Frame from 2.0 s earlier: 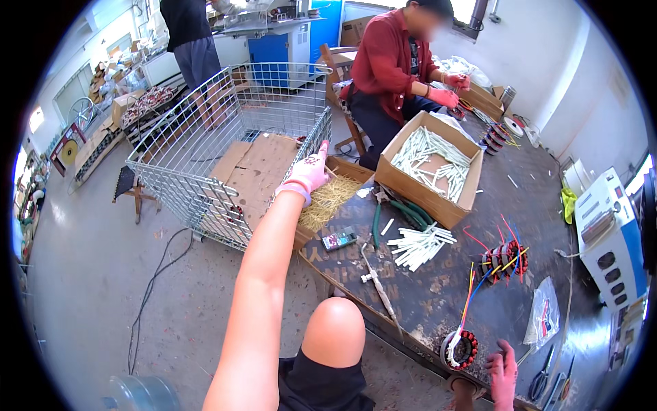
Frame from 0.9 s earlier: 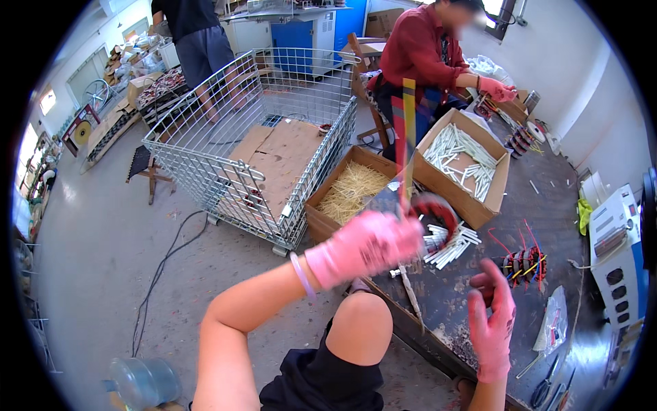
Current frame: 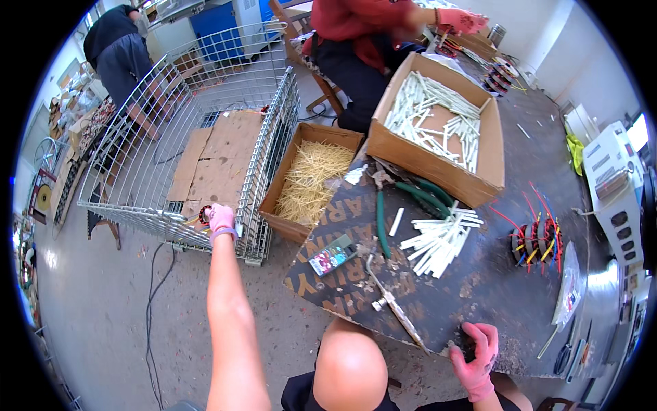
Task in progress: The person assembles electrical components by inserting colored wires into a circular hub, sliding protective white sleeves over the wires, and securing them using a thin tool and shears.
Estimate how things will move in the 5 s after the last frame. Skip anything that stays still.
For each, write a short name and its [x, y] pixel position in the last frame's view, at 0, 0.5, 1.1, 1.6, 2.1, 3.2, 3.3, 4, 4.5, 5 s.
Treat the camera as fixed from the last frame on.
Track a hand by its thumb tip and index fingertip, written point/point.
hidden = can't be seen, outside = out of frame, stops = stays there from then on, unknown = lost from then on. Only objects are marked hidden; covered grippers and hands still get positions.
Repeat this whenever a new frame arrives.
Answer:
wound stator ring with tied white-sleeved wires: [207, 216] [207, 240] stops
wound stator ring with red, yellow and blue wires: [547, 239] [547, 239] [538, 277] [493, 335] [494, 333] [507, 339] [508, 339] [508, 335] [504, 335] hidden
left hand: [224, 208]/[220, 210] [475, 276]/[488, 220] [518, 284]/[530, 249] [512, 276]/[524, 243] [506, 290]/[512, 263] [486, 355]/[492, 343] [486, 356]/[491, 344] [493, 352]/[497, 338] [492, 346]/[497, 337] [496, 324]/[510, 320]
right hand: [450, 352]/[466, 329] [549, 269]/[547, 259] [545, 277]/[541, 269] [487, 336]/[496, 330] [490, 335]/[483, 334] [519, 344]/[518, 337] [518, 344]/[518, 337] [520, 346]/[520, 338] [532, 347]/[529, 337] [486, 138]/[480, 136]

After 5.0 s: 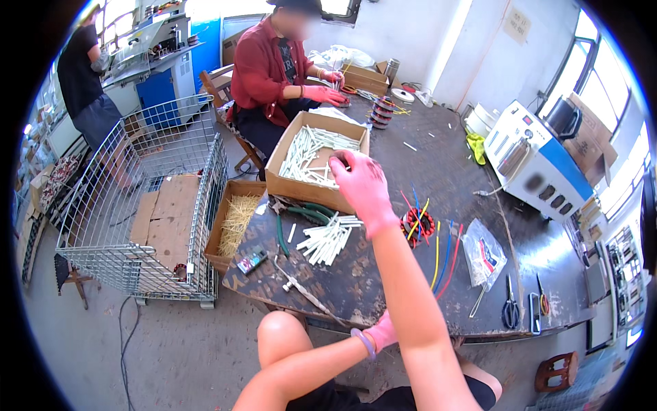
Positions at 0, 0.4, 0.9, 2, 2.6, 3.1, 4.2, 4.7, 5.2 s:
white insulating sleeve: hidden hidden hidden hidden [446, 294] [473, 270] [498, 231] stops
white insulating sleeve: hidden hidden hidden hidden hidden [475, 274] hidden hidden [503, 227]
left hand: [411, 303]/[424, 298] [428, 329]/[429, 312] [428, 328]/[428, 311] [428, 320]/[430, 311] [425, 308]/[425, 307] [432, 301]/[434, 300] [434, 305]/[438, 301] stops
right hand: [333, 167]/[336, 167] [331, 181]/[338, 178] [328, 169]/[328, 170] [340, 150]/[338, 146] [439, 299]/[440, 296] [470, 272]/[466, 270] [494, 234]/[489, 237] stops

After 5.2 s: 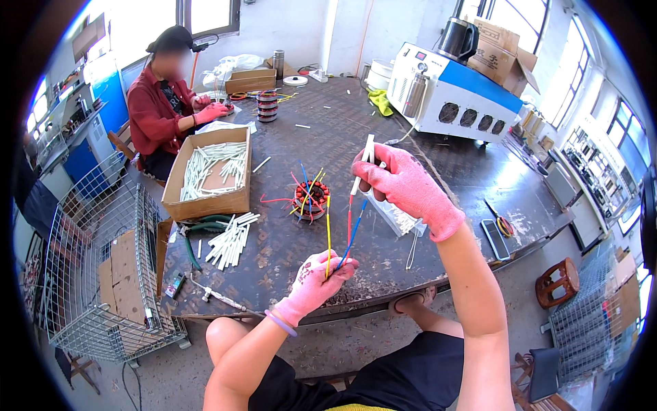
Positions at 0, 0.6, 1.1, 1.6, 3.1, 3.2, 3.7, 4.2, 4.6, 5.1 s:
white insulating sleeve: [362, 165] [366, 163] [367, 166] [370, 164] [352, 250] [341, 268] [338, 271] stops
left hand: [349, 269]/[354, 265] [349, 269]/[355, 265] [349, 268]/[354, 265] [347, 268]/[354, 265] [328, 258]/[333, 248] [330, 261]/[338, 249] [337, 259]/[344, 258] [326, 257]/[335, 254] [311, 276]/[326, 267] [313, 292]/[323, 272]
right hand: [355, 168]/[359, 175] [355, 167]/[362, 173] [357, 165]/[366, 177] [361, 164]/[368, 175] [342, 265]/[349, 262] [336, 279]/[343, 272] [329, 280]/[335, 277] [342, 287]/[342, 278] [336, 297]/[326, 281] [329, 292]/[331, 285]

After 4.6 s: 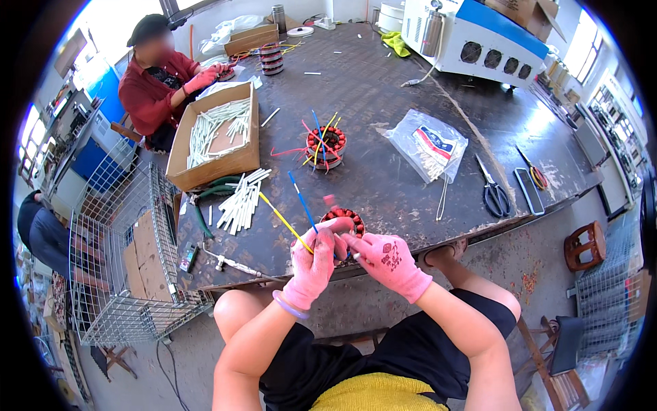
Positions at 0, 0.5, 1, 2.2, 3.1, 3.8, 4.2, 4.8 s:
wound stator ring with red, yellow and blue wires: [342, 232] [336, 233] [345, 231] [335, 238] [334, 246] [380, 237] [371, 236] [353, 246]
white insulating sleeve: hidden hidden hidden [373, 140] [353, 186] [391, 216] hidden hidden
white insulating sleeve: hidden hidden hidden [399, 140] [365, 194] [410, 237] hidden hidden
left hand: [327, 235]/[345, 222] [330, 253]/[342, 228] [319, 244]/[336, 227] [357, 233]/[373, 225] [357, 232]/[364, 223] [386, 209]/[393, 196] [370, 216]/[384, 206] [364, 210]/[374, 201]
right hand: [359, 254]/[348, 237] [352, 248]/[354, 241] [348, 244]/[356, 239] [353, 136]/[357, 153] [338, 200]/[346, 189] [381, 233]/[386, 227] [360, 248]/[365, 239] [363, 246]/[362, 234]

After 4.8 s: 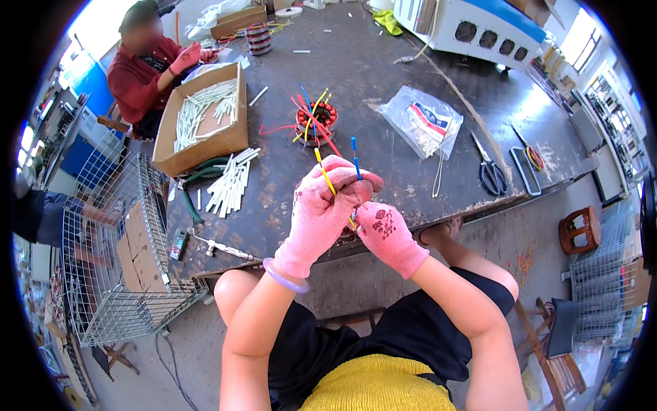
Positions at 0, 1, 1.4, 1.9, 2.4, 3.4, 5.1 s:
wound stator ring with red, yellow and blue wires: [347, 224] [345, 222] [345, 225] [359, 224] [329, 214] [344, 217] [344, 217]
white insulating sleeve: hidden [353, 153] [344, 171] [361, 174] [362, 191] [364, 220] [364, 220]
left hand: [358, 186]/[367, 176] [351, 205]/[346, 203] [358, 203]/[346, 199] [377, 219]/[365, 170] [378, 203]/[379, 191] unknown
right hand: [356, 224]/[356, 212] [346, 137]/[336, 158] [333, 167]/[326, 174] [351, 175]/[351, 178] [378, 224]/[377, 217] [277, 387]/[265, 356] [260, 320]/[237, 296]

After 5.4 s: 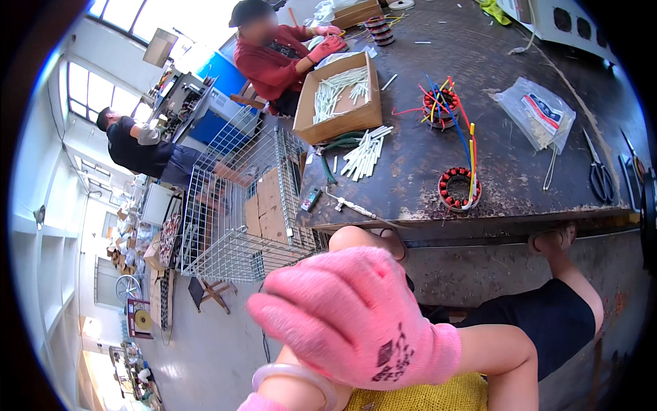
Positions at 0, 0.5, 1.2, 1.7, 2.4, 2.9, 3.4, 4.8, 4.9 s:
white insulating sleeve: [472, 189] [472, 189] [472, 189] [472, 189] [453, 189] [462, 179] [458, 167] hidden hidden
left hand: outside outside [139, 230]/[135, 198] [244, 140]/[256, 122] [458, 205]/[456, 196] [455, 188]/[461, 176] [449, 175]/[441, 171] [453, 168]/[461, 164] [454, 170]/[463, 165]
right hand: [304, 330]/[259, 299] [301, 319]/[259, 294] [330, 242]/[307, 200] [417, 238]/[418, 228] [466, 215]/[467, 179] [466, 216]/[470, 178] [462, 217]/[466, 182] [460, 194]/[471, 190] [461, 197]/[473, 192]

